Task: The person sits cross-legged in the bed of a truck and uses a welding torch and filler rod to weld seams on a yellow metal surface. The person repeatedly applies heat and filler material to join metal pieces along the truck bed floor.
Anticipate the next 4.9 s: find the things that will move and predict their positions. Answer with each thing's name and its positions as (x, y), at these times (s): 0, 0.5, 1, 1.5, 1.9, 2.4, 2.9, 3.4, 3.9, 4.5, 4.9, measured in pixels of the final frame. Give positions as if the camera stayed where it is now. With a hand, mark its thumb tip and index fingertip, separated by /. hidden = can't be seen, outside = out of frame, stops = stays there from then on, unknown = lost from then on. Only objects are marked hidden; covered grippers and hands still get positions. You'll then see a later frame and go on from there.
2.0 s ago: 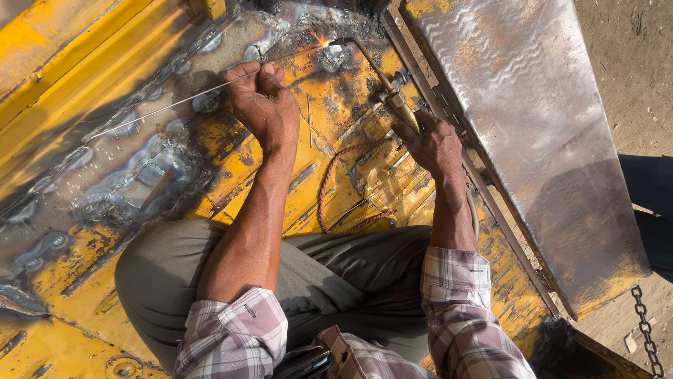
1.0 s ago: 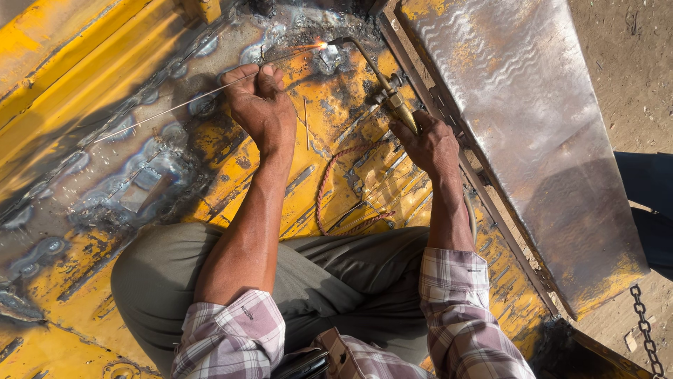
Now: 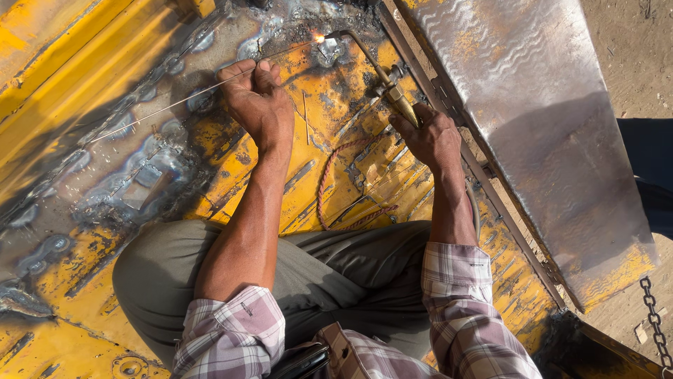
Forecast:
brass welding torch: (394, 95) (392, 97) (392, 98) (399, 113) (434, 120) (416, 98) (404, 98) (402, 100) (388, 98) (422, 90) (425, 91)
thin filler rod: (205, 89) (205, 92) (202, 93) (206, 89) (251, 85) (218, 51) (219, 51) (218, 51) (198, 48) (231, 52) (219, 49)
left hand: (265, 65)/(253, 64) (267, 65)/(254, 66) (266, 65)/(254, 66) (274, 60)/(257, 57) (284, 70)/(277, 69) (267, 49)/(254, 42) (271, 48)/(253, 38) (268, 47)/(249, 40) (258, 42)/(234, 32) (262, 41)/(247, 37) (263, 43)/(247, 34)
right hand: (390, 122)/(405, 121) (389, 123)/(402, 122) (389, 123)/(402, 123) (398, 128)/(405, 127) (439, 142)/(447, 138) (416, 125)/(422, 124) (404, 126)/(410, 123) (400, 124)/(407, 121) (390, 124)/(405, 114) (418, 118)/(427, 108) (422, 120)/(428, 118)

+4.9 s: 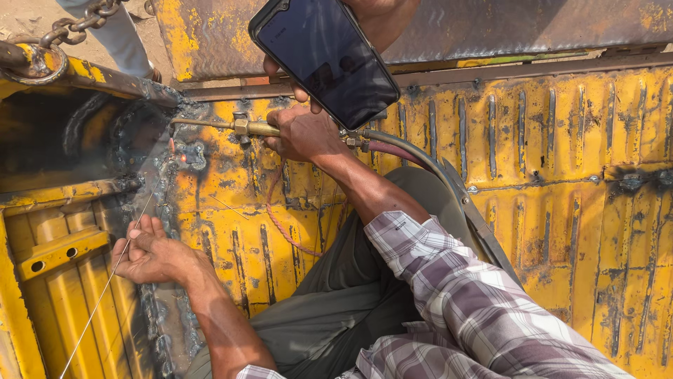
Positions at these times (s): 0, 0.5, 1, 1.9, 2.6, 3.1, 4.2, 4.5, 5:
brass welding torch: (242, 127) (241, 128) (253, 124) (257, 132) (258, 134) (258, 135) (257, 130) stops
thin filler rod: (116, 268) (109, 275) (120, 250) (137, 246) (136, 246) (139, 245) stops
left hand: (133, 235)/(123, 241) (128, 237)/(120, 243) (135, 225)/(126, 229) (157, 211)/(151, 214) (159, 212)/(150, 214) (159, 212)/(151, 214) (162, 208)/(153, 210) stops
right hand: (267, 143)/(274, 131) (263, 144)/(270, 129) (271, 143)/(286, 127) (275, 148)/(286, 134) (274, 152)/(287, 139) (274, 153)/(289, 140) (280, 145)/(287, 133) stops

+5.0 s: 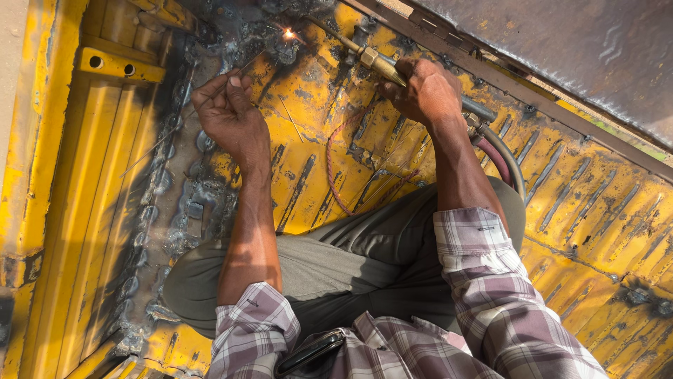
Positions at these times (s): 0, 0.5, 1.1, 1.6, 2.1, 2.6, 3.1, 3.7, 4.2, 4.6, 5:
brass welding torch: (370, 58) (368, 60) (373, 57) (371, 79) (371, 76) (372, 74) stops
thin filler rod: (198, 111) (199, 110) (205, 108) (186, 120) (190, 123) (193, 121) stops
left hand: (235, 81)/(226, 78) (237, 82)/(228, 79) (239, 80)/(231, 78) (225, 94)/(213, 94) (231, 96)/(219, 95) stops
right hand: (381, 87)/(393, 76) (380, 88)/(395, 81) (379, 87)/(397, 81) (377, 103)/(395, 85) (375, 100)/(394, 83) stops

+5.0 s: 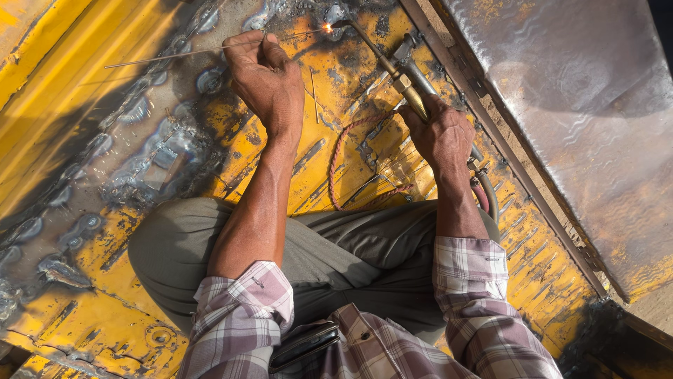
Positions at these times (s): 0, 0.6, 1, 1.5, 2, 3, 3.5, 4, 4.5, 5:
brass welding torch: (403, 84) (403, 86) (403, 86) (402, 86) (403, 85) (405, 85) (406, 84) (425, 80) (437, 119) (365, 224)
thin filler rod: (214, 48) (216, 52) (217, 53) (218, 53) (216, 53) (223, 53) (224, 53) (224, 54) (311, 158) (328, 252)
left hand: (269, 41)/(258, 36) (269, 43)/(258, 38) (269, 44)/(257, 37) (269, 44)/(259, 39) (270, 45)/(259, 38) (276, 44)/(266, 38) (276, 43)/(267, 39) (277, 43)/(268, 38) (358, 117)/(363, 108) (383, 211)/(369, 219)
right hand: (399, 110)/(418, 99) (398, 112)/(418, 105) (399, 111)/(417, 104) (399, 110)/(416, 103) (399, 111)/(417, 106) (401, 111)/(418, 105) (401, 111)/(417, 105) (418, 107)/(431, 106) (429, 152)/(449, 119) (426, 179)/(434, 154)

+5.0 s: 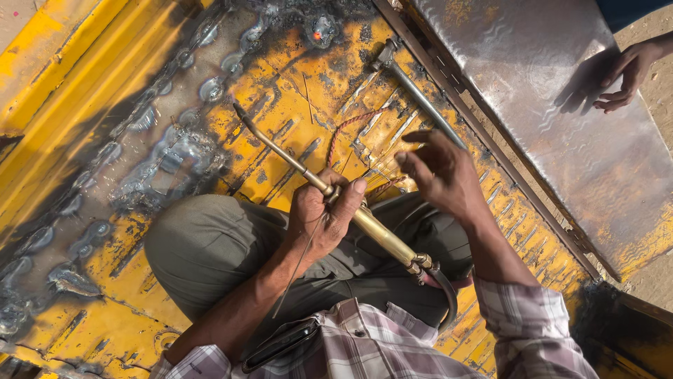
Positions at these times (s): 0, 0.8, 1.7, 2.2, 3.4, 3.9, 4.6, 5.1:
brass welding torch: (347, 205) (317, 211) (315, 216) (311, 208) (314, 209) (320, 216) (377, 251) (434, 258)
thin filler rod: (313, 234) (287, 258) (295, 252) (291, 242) (289, 236) (283, 247) (340, 280) hidden
metal-handled hammer: (422, 99) (384, 78) (323, 71) (340, 10) (324, 70) (349, 53) (441, 163) hidden
left hand: (363, 190)/(351, 201) (329, 199)/(320, 211) (329, 198)/(316, 214) (328, 199)/(313, 215) (332, 205)/(320, 219) (340, 209)/(329, 219) (392, 256)/(377, 246) (443, 293)/(443, 259)
right hand: (401, 165)/(408, 143) (383, 104)/(387, 73) (343, 92)/(324, 69) (349, 61)/(346, 29) (347, 84)/(339, 52) (361, 77)/(357, 50) (389, 292)/(411, 263) (414, 261)/(430, 265)

